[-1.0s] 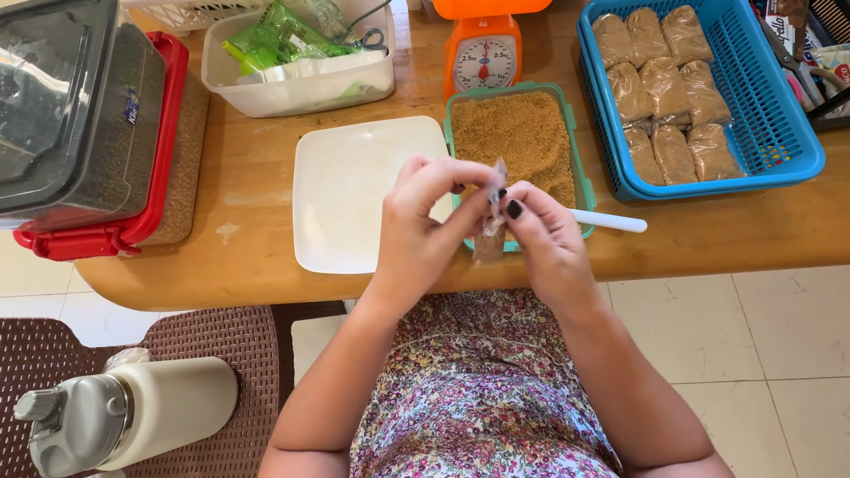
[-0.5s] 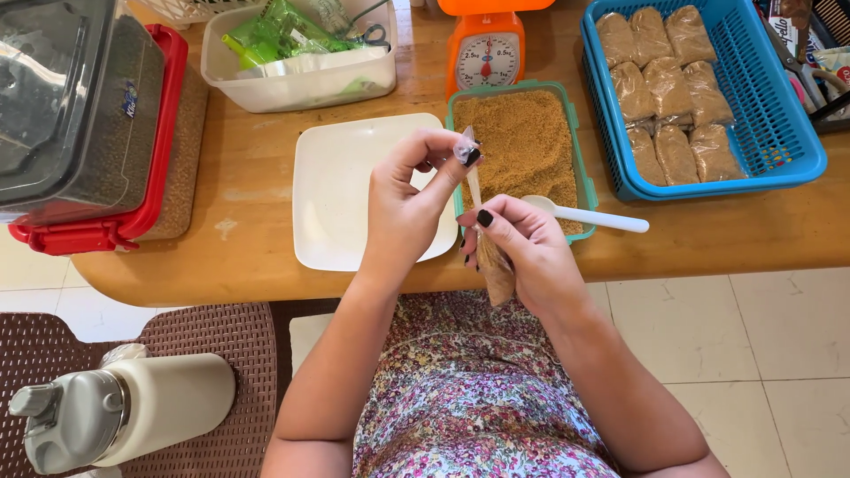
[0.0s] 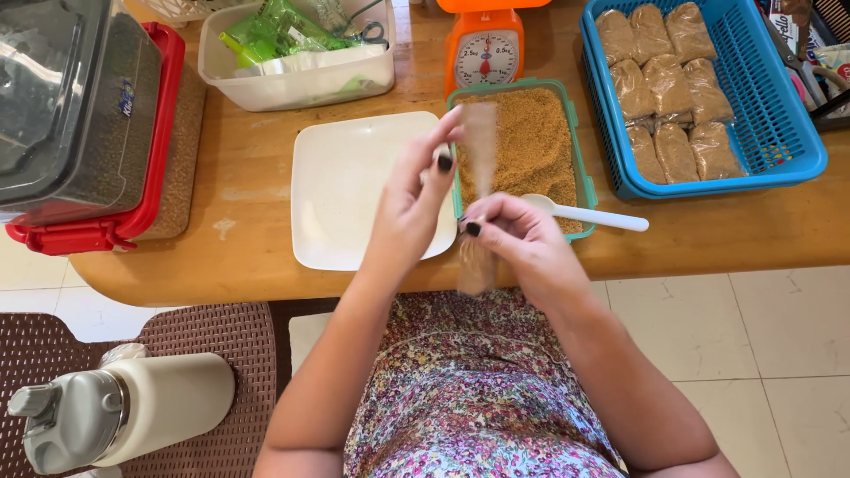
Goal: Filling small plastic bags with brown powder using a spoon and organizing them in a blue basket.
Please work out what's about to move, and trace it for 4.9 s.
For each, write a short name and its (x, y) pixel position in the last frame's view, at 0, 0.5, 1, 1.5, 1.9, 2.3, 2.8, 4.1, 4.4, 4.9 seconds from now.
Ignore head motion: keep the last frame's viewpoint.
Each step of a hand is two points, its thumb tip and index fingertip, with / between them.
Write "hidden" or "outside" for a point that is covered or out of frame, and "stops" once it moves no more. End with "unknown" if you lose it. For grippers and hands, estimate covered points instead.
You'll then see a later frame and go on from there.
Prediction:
small plastic bag of brown powder: (475, 266) (490, 254) (478, 239) (487, 238) (488, 258) (482, 230) (479, 237) (483, 233) (495, 224) (733, 62)
left hand: (454, 162)/(466, 137) (488, 256)/(486, 240) (488, 230)/(484, 210) (482, 228)/(479, 195) (479, 238)/(482, 235) (481, 241)/(478, 236) (481, 227)/(478, 225) (472, 230)/(478, 210) (488, 209)/(485, 188) (436, 213)/(431, 184)
right hand: (471, 222)/(467, 219) (496, 206)/(500, 201) (490, 259)/(489, 258) (491, 251)/(495, 247) (493, 239)/(491, 234) (498, 225)/(490, 216) (483, 259)/(490, 265) (488, 253)/(479, 239) (509, 240)/(505, 196) (746, 61)/(751, 59)

